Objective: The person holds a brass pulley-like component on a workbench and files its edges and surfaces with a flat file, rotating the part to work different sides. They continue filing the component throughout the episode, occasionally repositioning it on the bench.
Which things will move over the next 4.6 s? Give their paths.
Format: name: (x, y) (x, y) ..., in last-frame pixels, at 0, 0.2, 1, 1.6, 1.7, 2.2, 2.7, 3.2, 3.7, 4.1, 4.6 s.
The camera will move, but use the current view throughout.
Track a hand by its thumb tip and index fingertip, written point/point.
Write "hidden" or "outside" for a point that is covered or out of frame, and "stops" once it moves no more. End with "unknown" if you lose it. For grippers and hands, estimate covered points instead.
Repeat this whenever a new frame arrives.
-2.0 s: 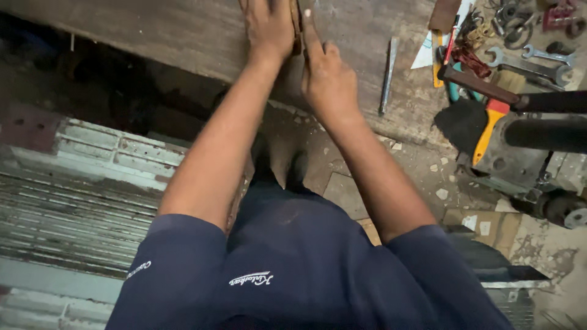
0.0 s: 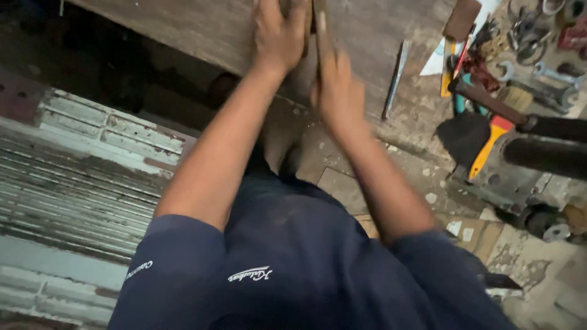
brass pulley-like impeller: hidden outside (287, 7) (288, 2) outside outside outside stops
flat metal file: (321, 23) (318, 23) (318, 15) (316, 3) (319, 20) (321, 35) (321, 8) (322, 28) (320, 25) (320, 35) (366, 64)
right hand: (320, 83)/(323, 34) (317, 83)/(322, 31) (317, 81)/(324, 29) (316, 73)/(322, 23) (316, 84)/(323, 30) (318, 79)/(325, 27) (316, 79)/(324, 29) (322, 84)/(327, 29) (319, 73)/(323, 22) (320, 84)/(324, 40) (352, 93)/(361, 57)

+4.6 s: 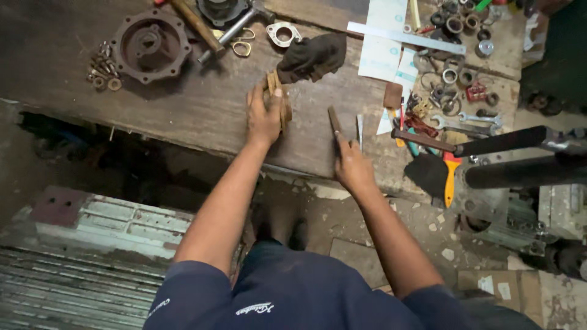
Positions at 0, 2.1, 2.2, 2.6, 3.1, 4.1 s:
brass pulley-like impeller: (277, 99) (282, 104) stops
flat metal file: (340, 139) (344, 142) (344, 142) (344, 142) (345, 143) (322, 150)
left hand: (279, 92)/(265, 77) (289, 105)/(270, 86) (289, 106)/(272, 88) (289, 103)/(274, 84) (293, 109)/(279, 89) (291, 104)/(275, 92)

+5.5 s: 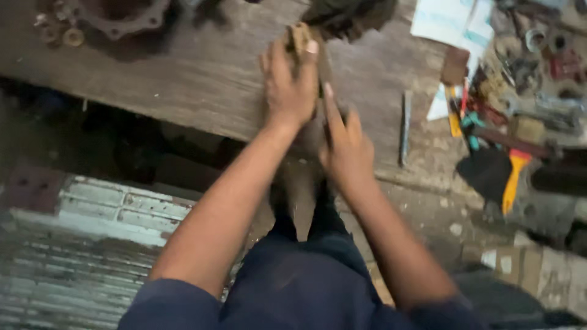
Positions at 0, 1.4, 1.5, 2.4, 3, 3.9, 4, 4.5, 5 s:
brass pulley-like impeller: (302, 57) (293, 67) (295, 67) (305, 77) (304, 80) (304, 76) (303, 74) (301, 70) (298, 63)
flat metal file: (327, 87) (315, 80) (318, 93) (327, 106) (322, 77) (333, 123) (332, 116) (328, 120) (366, 122)
left hand: (312, 49)/(287, 34) (302, 55)/(284, 43) (303, 54)/(283, 41) (316, 84)/(295, 57) (316, 93)/(294, 61) (316, 84)/(295, 56) (316, 82)/(293, 55) (312, 71)/(293, 49) (307, 54)/(287, 36)
right hand: (331, 146)/(331, 99) (318, 148)/(321, 99) (320, 145)/(322, 100) (330, 152)/(329, 102) (329, 140)/(330, 98) (344, 169)/(346, 125) (340, 166)/(341, 119) (334, 158)/(330, 110) (352, 156)/(356, 120)

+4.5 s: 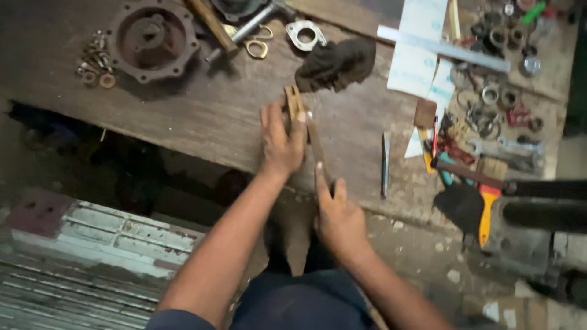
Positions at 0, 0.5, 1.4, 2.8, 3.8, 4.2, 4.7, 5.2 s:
flat metal file: (318, 158) (352, 160) (318, 114) (324, 115) (321, 145) stops
left hand: (305, 116)/(289, 97) (301, 102)/(285, 88) (305, 101)/(286, 89) (311, 107)/(280, 78) (309, 112)/(285, 86) (305, 111)/(285, 85) (303, 105)/(284, 83) (303, 106)/(286, 82)
right hand: (324, 193)/(321, 150) (340, 191)/(343, 158) (325, 164)/(323, 127) (330, 176)/(326, 142) (321, 177)/(324, 142) (319, 186)/(320, 143) (315, 184)/(319, 140) (319, 182)/(319, 138)

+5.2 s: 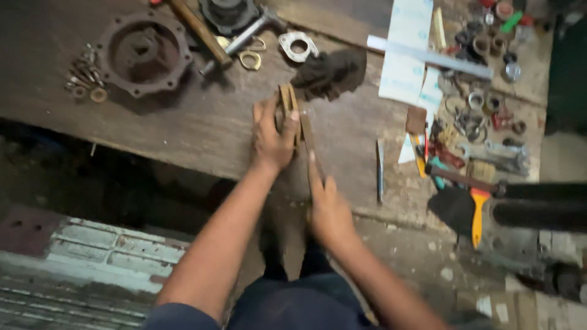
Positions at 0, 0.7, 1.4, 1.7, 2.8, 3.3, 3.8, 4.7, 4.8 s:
brass pulley-like impeller: (289, 113) (294, 116) (291, 116) (291, 116) (286, 113) (289, 116) (290, 117) (292, 120) (293, 124)
flat metal file: (312, 154) (313, 121) (320, 180) (336, 152) (305, 115) (307, 113) (311, 123) (310, 115) (316, 144)
left hand: (298, 115)/(279, 91) (305, 124)/(282, 96) (304, 123)/(283, 93) (300, 121)/(279, 94) (298, 116)/(276, 93) (301, 122)/(277, 97) (301, 124)/(278, 95) (308, 135)/(283, 101) (308, 138)/(284, 102)
right hand: (315, 189)/(313, 146) (324, 187)/(319, 142) (337, 209)/(331, 173) (340, 175)/(340, 172) (316, 158)/(317, 152) (314, 158)/(314, 151) (317, 161)/(316, 152) (318, 156)/(315, 155) (319, 163)/(317, 155)

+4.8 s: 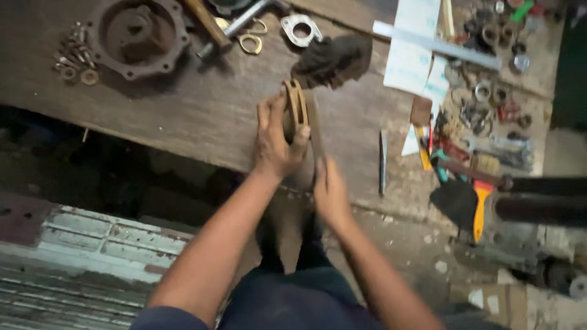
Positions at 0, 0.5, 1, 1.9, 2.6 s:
brass pulley-like impeller: (293, 113) (296, 113) (297, 113) (289, 98) (290, 101)
flat metal file: (316, 134) (313, 106) (315, 100) (319, 128) (325, 144)
left hand: (310, 127)/(284, 89) (315, 134)/(287, 93) (316, 133)/(287, 91) (297, 97)/(277, 77) (300, 103)/(278, 80)
right hand: (319, 153)/(317, 145) (325, 155)/(323, 145) (329, 154)/(324, 149) (322, 166)/(332, 135) (321, 166)/(331, 135)

